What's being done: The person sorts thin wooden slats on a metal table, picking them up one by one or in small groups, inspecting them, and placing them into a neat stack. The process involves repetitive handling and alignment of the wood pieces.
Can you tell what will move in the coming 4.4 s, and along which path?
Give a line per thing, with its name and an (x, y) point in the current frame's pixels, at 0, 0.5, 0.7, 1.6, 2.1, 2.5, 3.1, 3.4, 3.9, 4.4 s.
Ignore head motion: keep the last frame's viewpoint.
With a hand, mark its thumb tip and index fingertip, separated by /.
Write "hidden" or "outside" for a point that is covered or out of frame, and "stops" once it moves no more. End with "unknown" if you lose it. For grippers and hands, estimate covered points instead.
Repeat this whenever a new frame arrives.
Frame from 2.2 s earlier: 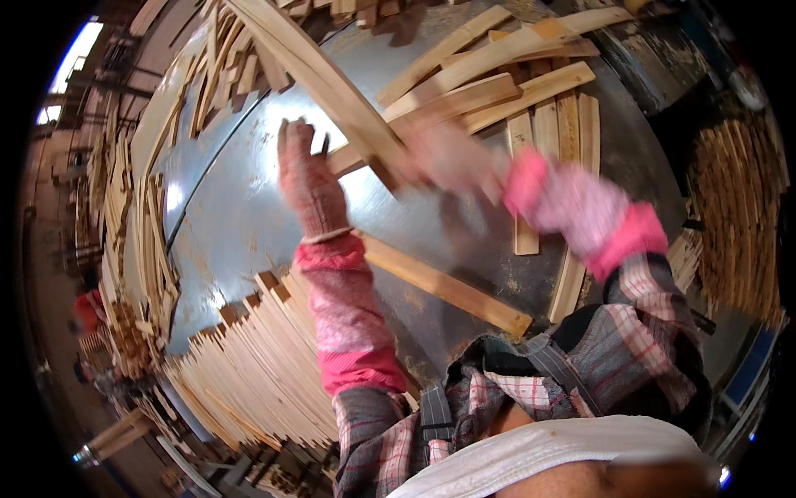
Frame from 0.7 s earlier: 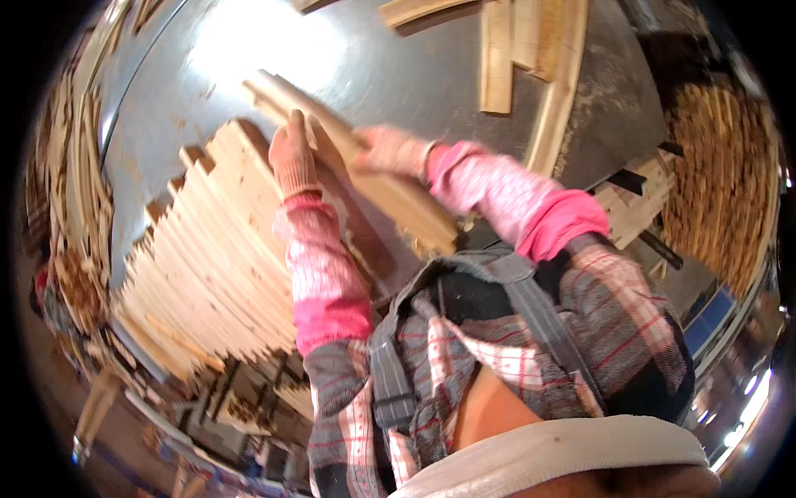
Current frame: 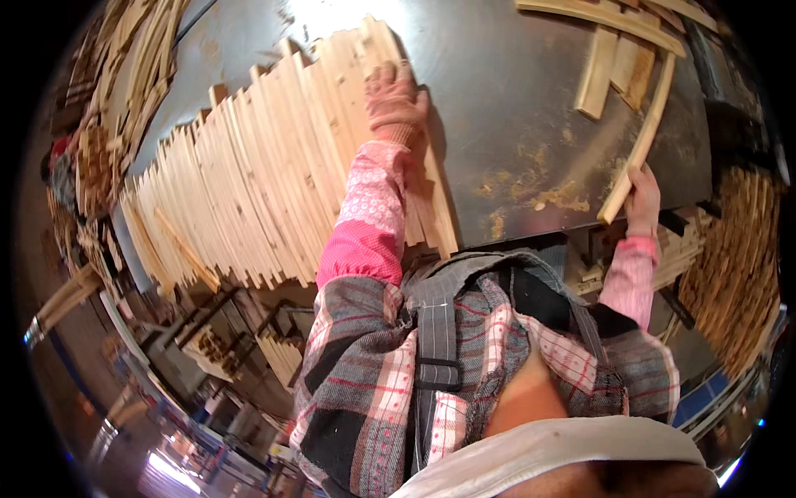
row of aligned wooden slats: (267, 174) (267, 174) (267, 174) (272, 176) (262, 165) (200, 210) stops
long pale wooden slat: (392, 137) (388, 109) (388, 109) (385, 100) (338, 119) hidden hidden hidden hidden hidden
orange-toned wooden slat: (425, 156) (401, 99) (401, 99) (394, 95) (349, 112) hidden hidden hidden hidden hidden
long narrow wooden slat: (643, 139) (412, 127) (414, 126) (394, 113) (356, 124) (274, 148) hidden hidden hidden hidden
flat pale wooden slat: (598, 65) (598, 65) (598, 65) (598, 65) (598, 65) (598, 65) (598, 65) (598, 65) (500, 107) (404, 165)
bark-edged wooden slat: (642, 68) (642, 68) (642, 68) (642, 68) (642, 68) (642, 68) (640, 80) (617, 83) (539, 104) (436, 122)
wide yellowish wooden slat: (601, 17) (601, 17) (601, 17) (601, 17) (601, 17) (601, 17) (601, 17) (573, 48) (401, 199) (401, 199)
bunch of pale wooden slats: outside outside outside outside outside outside outside outside outside (334, 88)
long knotty wooden slat: (659, 4) (659, 4) (659, 4) (659, 4) (659, 4) (659, 4) (659, 4) (659, 4) (659, 4) (450, 38)
left hand: (424, 90)/(403, 62) (401, 119)/(385, 104) (408, 168)/(386, 143) (423, 160)/(397, 130) (387, 168)/(354, 151) (300, 176)/(274, 169) outside outside (476, 61)/(453, 43) (378, 138)/(350, 121)
right hand: (632, 168)/(628, 154) (437, 185)/(434, 171) (429, 135)/(436, 137) (403, 117)/(414, 118) (363, 132)/(377, 122) (297, 139)/(302, 120) (645, 74)/(664, 93) (619, 41)/(648, 55) (515, 58)/(543, 45) (448, 25)/(459, 38)

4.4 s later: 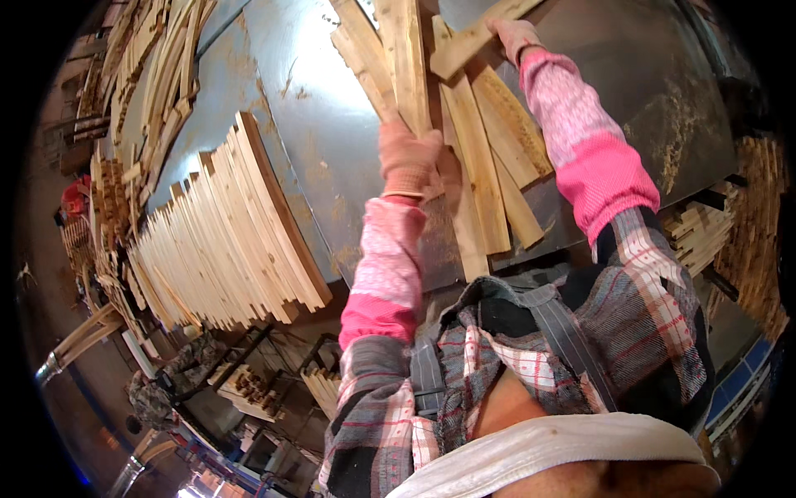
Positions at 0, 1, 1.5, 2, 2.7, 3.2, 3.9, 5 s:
flat pale wooden slat: (476, 162) (476, 162) (476, 162) (476, 162) (476, 162) (476, 162) (459, 139) (384, 188)
wide yellowish wooden slat: (463, 205) (463, 205) (463, 205) (463, 205) (439, 147) (470, 124) (476, 106) (409, 165)
bunch of pale wooden slats: (392, 75) (377, 85) (334, 158) (345, 198) (321, 189) (301, 209) stops
long knotty wooden slat: (483, 35) (445, 100) (444, 131) (442, 135) hidden hidden hidden hidden
pair of short wooden slats: (516, 205) (516, 205) (516, 205) (516, 205) (516, 205) (516, 205) (384, 114) (347, 202)
left hand: (440, 131)/(404, 118) (454, 133)/(408, 109) (355, 214)/(353, 186) (392, 256)/(383, 234) (355, 211)/(306, 209) (317, 224)/(284, 219) (407, 153)/(366, 140) (375, 230)/(363, 198)
right hand: (486, 18)/(495, 31) (466, 191)/(492, 157) (450, 201)/(466, 183) (456, 216)/(461, 202) (415, 230)/(424, 187) (472, 176)/(485, 160) (503, 167)/(510, 135) (429, 244)/(421, 234)

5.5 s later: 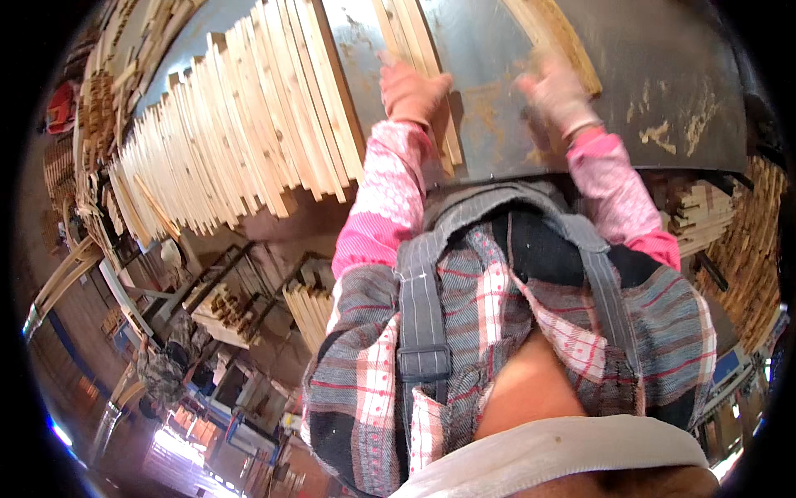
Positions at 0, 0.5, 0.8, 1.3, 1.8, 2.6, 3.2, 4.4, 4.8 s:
flat pale wooden slat: (417, 62) (433, 56) (427, 65) (386, 69) (372, 48) (363, 50) hidden hidden hidden
bark-edged wooden slat: (557, 35) (544, 30) (501, 20) (511, 28) (433, 49) (380, 56) (376, 70) hidden hidden
wide yellowish wooden slat: (429, 68) (441, 60) (435, 70) (397, 70) (383, 55) hidden hidden hidden hidden
pair of short wooden slats: (400, 56) (416, 54) (404, 58) (365, 76) (354, 48) (342, 54) hidden hidden hidden
tan wooden slat: hidden hidden hidden hidden hidden hidden outside (587, 92) (587, 92)
pair of straight wooden slats: hidden hidden hidden hidden outside outside outside outside (446, 69)
long thick wooden slat: hidden hidden hidden hidden outside outside outside (710, 42) (612, 43)
left hand: (448, 75)/(376, 56) (457, 70)/(391, 49) (435, 60)/(394, 49) (353, 73)/(390, 54) (400, 92)/(340, 78) (405, 82)/(377, 50) (386, 102)/(365, 75) outside (424, 137)/(454, 132)
right hand: (519, 77)/(533, 54) (572, 59)/(583, 49) (524, 74)/(536, 45) (536, 67)/(513, 59) (482, 107)/(445, 111) (407, 148)/(421, 137) (480, 11)/(500, 11) (650, 87)/(653, 82) (624, 108)/(636, 74)

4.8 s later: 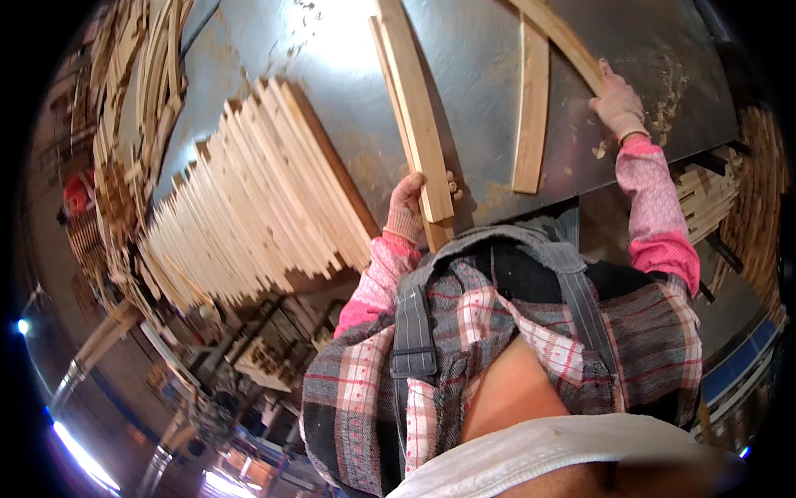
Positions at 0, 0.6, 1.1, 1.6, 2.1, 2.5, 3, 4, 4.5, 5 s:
tan wooden slat: (532, 106) (532, 106) (532, 106) (532, 106) (575, 31) outside hidden hidden hidden hidden
pair of straight wooden slats: (414, 118) (458, 81) (394, 117) (396, 95) (361, 48) hidden hidden hidden hidden hidden
long thick wooden slat: (566, 44) (597, 52) (440, 100) (414, 98) (376, 45) hidden hidden hidden hidden hidden
stacked flat wooden slats: hidden hidden hidden outside outside outside outside (403, 56) (404, 55) (399, 61)
narrow pale wooden slat: hidden hidden hidden hidden outside outside outside (459, 61) (463, 67) (479, 89)
left hand: (416, 175)/(442, 164) (461, 135)/(464, 129) (422, 140)/(416, 139) (426, 125)/(393, 100) outside outside outside (459, 116)/(452, 127) (458, 114)/(438, 115) (456, 113)/(431, 114)
right hand: (599, 101)/(603, 63) (596, 114)/(619, 84) (471, 147)/(457, 125) (496, 95)/(516, 62) (571, 100)/(588, 63) (665, 40)/(654, 19) outside (476, 135)/(467, 129) (487, 144)/(496, 127) (486, 127)/(490, 106)

